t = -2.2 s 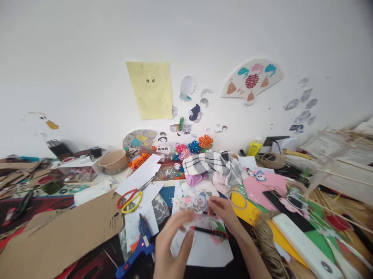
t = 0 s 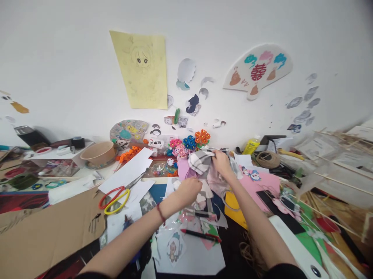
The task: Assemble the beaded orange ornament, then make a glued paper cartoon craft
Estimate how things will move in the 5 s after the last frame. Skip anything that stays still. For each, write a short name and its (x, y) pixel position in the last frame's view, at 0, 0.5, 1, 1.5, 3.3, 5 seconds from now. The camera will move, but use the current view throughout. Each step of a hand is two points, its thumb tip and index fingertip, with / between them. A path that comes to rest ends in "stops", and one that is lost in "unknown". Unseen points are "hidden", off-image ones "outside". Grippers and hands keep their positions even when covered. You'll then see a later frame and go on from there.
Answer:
gray and white plaid cloth: (205, 160) (225, 167) (221, 165) (226, 163) (249, 190) hidden
large mint green floral fabric: hidden (206, 151) (210, 148) (215, 130) (211, 83) (199, 159)
pale pink fabric: (217, 181) (217, 181) (217, 181) (215, 163) (196, 172) (196, 172)
left hand: (194, 190)/(198, 192) (210, 164)/(206, 161) (210, 140)/(208, 141) (216, 115)/(217, 114) outside unknown
right hand: (215, 157)/(213, 153) (235, 162)/(225, 156) (225, 177)/(218, 174) (231, 171)/(226, 167) (216, 142)/(213, 138) (224, 171)/(217, 167)

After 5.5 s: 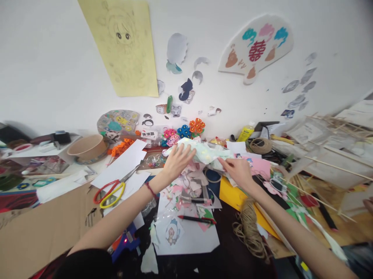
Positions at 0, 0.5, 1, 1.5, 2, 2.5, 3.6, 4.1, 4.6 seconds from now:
large mint green floral fabric: (201, 151) (196, 150) (205, 146) (211, 146) (206, 144) (193, 162) (195, 162) stops
red and yellow handled scissors: (114, 191) (114, 191) (114, 191) (114, 191) (114, 191) (114, 191) (121, 186) (165, 207) (181, 197)
left hand: (185, 157)/(196, 152) (178, 151)/(180, 153) (182, 150)/(182, 148) (205, 132)/(204, 134) (200, 118)/(200, 123) (160, 181)/(161, 181) (128, 185)/(122, 185) (173, 205)/(167, 210) (190, 192)/(185, 200)
right hand: (219, 161)/(226, 169) (206, 161)/(200, 158) unknown

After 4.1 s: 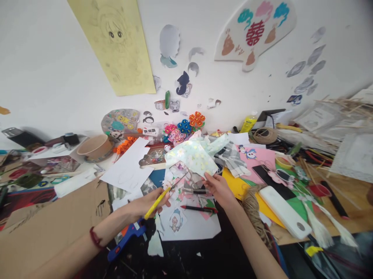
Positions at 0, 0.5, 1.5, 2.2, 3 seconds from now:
red and yellow handled scissors: (164, 196) (178, 186) hidden (185, 183) (175, 189)
left hand: (172, 195)/(168, 200) (189, 182)/(185, 191) unknown
right hand: (204, 174)/(206, 176) (205, 175)/(205, 178) (205, 176)/(205, 179) (204, 177)/(205, 181) (210, 168)/(213, 173)

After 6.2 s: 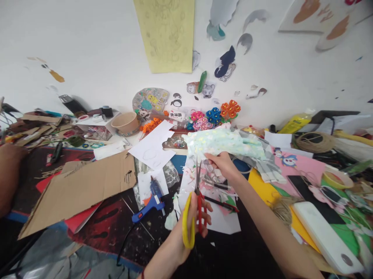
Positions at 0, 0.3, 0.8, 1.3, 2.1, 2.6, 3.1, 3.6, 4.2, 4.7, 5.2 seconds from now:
large mint green floral fabric: (221, 143) (221, 144) (221, 144) (221, 145) (221, 146) (222, 146) (222, 146) (226, 138) (224, 129) (216, 130) (216, 130)
red and yellow handled scissors: (196, 205) (204, 199) (208, 182) (210, 184) (207, 178) (210, 177) (210, 173) (206, 152) (198, 146) (168, 156) (164, 157)
left hand: (195, 192)/(205, 204) (202, 183)/(214, 201) (209, 169)/(217, 181) (213, 169)/(217, 185) (208, 165)/(216, 179) (212, 164)/(215, 177) (210, 160)/(215, 173) (209, 139)/(210, 152) (205, 134)/(206, 148) (180, 154)/(170, 152) (200, 148)/(195, 144)

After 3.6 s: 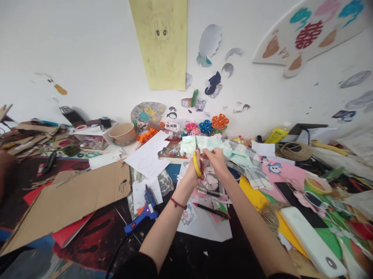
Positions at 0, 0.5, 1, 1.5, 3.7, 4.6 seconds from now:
large mint green floral fabric: (213, 147) (212, 139) (205, 140) (204, 140) (216, 149) (216, 149)
red and yellow handled scissors: (198, 160) (191, 154) (164, 164) (160, 166) stops
small mint green fabric piece: hidden hidden (189, 145) (188, 144) (173, 177) (170, 182)
left hand: (200, 148)/(202, 160) (197, 144)/(199, 156) (174, 162)/(166, 161) (193, 157)/(189, 153) (174, 182)/(176, 175) (174, 186)/(175, 175)
right hand: (204, 150)/(209, 156) (212, 140)/(215, 145) (222, 131)/(226, 136) (217, 133)/(222, 138) (215, 150)/(218, 145) (175, 185)/(181, 189)

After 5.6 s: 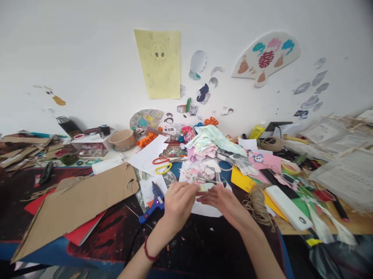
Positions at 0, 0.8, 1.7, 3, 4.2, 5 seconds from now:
small mint green fabric piece: (205, 187) (180, 195) (184, 200) (198, 202) (213, 200) (225, 208)
left hand: (194, 192)/(201, 188) (179, 188)/(178, 191) (183, 192)/(181, 195) (184, 203)/(184, 202) (184, 201)/(187, 200) (191, 212)/(194, 209)
right hand: (216, 184)/(202, 190) (204, 197)/(203, 196) (203, 191)/(202, 194) (203, 196)/(196, 195) (220, 199)/(217, 187) (220, 204)/(218, 200)

